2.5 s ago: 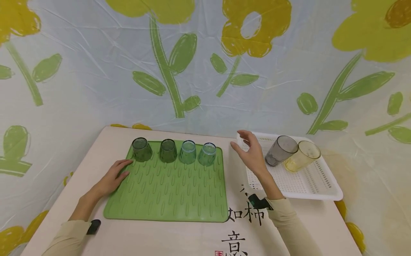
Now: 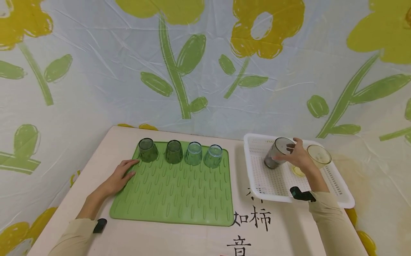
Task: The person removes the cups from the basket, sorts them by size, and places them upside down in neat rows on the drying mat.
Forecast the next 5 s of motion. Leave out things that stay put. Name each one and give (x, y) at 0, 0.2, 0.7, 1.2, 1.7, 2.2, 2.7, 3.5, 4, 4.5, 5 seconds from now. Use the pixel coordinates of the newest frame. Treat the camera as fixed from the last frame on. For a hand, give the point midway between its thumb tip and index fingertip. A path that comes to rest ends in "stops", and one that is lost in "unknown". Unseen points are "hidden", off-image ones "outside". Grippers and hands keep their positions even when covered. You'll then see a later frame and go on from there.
tall gray transparent cup: (279, 153) (277, 152) (278, 151) (279, 149) (278, 151) (276, 150) (267, 150) (243, 153) (229, 156) (214, 160) (200, 163)
left hand: (136, 167) (136, 167) (136, 167) (136, 167) (136, 167) (136, 167) (137, 167) (145, 165) (157, 163) (174, 162) (187, 160)
right hand: (286, 147) (282, 150) (281, 148) (282, 143) (283, 145) (281, 145) (272, 146) (248, 150) (233, 152) (216, 156) (201, 159)

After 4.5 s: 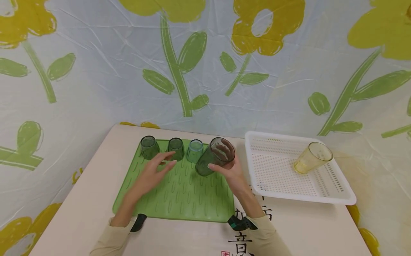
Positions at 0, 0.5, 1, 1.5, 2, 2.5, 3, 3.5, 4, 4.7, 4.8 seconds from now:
tall gray transparent cup: (215, 156) (201, 159) (194, 161) (192, 159) (186, 159) (187, 161) (188, 161) (186, 160) (181, 162) (175, 168) (174, 169)
left hand: (176, 159) (189, 157) (197, 157) (194, 155) (183, 155) (175, 156) (174, 166) (175, 171) (170, 170) (147, 164) (144, 163)
right hand: (217, 153) (202, 156) (196, 160) (189, 167) (191, 169) (197, 164) (201, 157) (196, 150) (186, 154) (175, 164) (173, 166)

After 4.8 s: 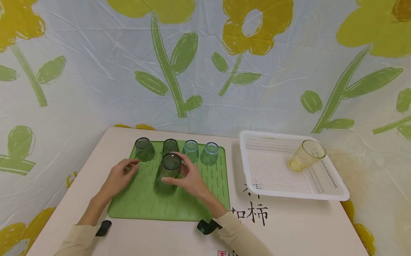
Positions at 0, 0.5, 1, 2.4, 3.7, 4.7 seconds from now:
tall gray transparent cup: (169, 171) (165, 178) stops
right hand: (168, 167) (162, 174) (160, 176) (193, 157) (257, 135) (306, 132)

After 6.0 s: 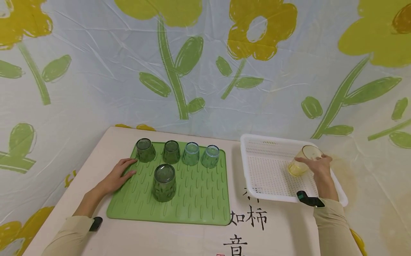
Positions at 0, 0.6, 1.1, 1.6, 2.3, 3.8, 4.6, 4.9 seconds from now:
tall yellow transparent cup: (304, 161) (304, 160) (303, 160) (298, 159) (289, 158) (267, 161) (243, 164) (234, 166)
left hand: (135, 166) (135, 166) (135, 166) (135, 166) (136, 166) (163, 152) (197, 160) (208, 167)
right hand: (315, 156) (311, 155) (312, 150) (307, 149) (296, 150) (272, 152) (247, 156) (236, 159)

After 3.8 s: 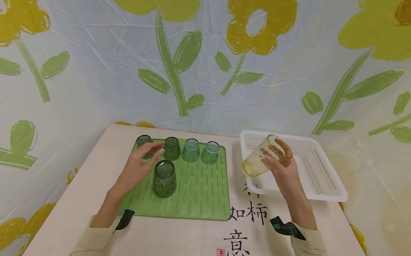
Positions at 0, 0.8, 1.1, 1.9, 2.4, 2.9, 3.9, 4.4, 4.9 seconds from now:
tall yellow transparent cup: (266, 156) (242, 160) (233, 162) (216, 163) (213, 161) (211, 162) (221, 170) stops
left hand: (163, 149) (196, 157) (208, 163) (218, 163) (216, 159) (212, 154) (211, 173) (211, 177) (211, 178)
right hand: (272, 148) (247, 152) (236, 155) (216, 160) (218, 160) (210, 172) (235, 164) (234, 157) (226, 160)

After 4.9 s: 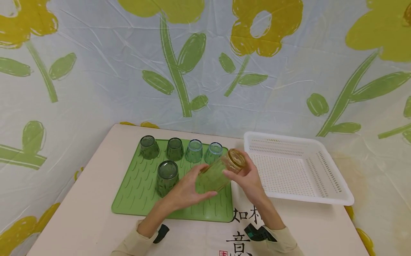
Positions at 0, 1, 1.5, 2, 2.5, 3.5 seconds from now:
tall yellow transparent cup: (222, 172) (212, 178) (212, 181) stops
left hand: (213, 179) (210, 183) (210, 184) (212, 182) (212, 175) (179, 156)
right hand: (229, 161) (213, 173) (211, 176) (213, 175) (221, 166) (258, 158)

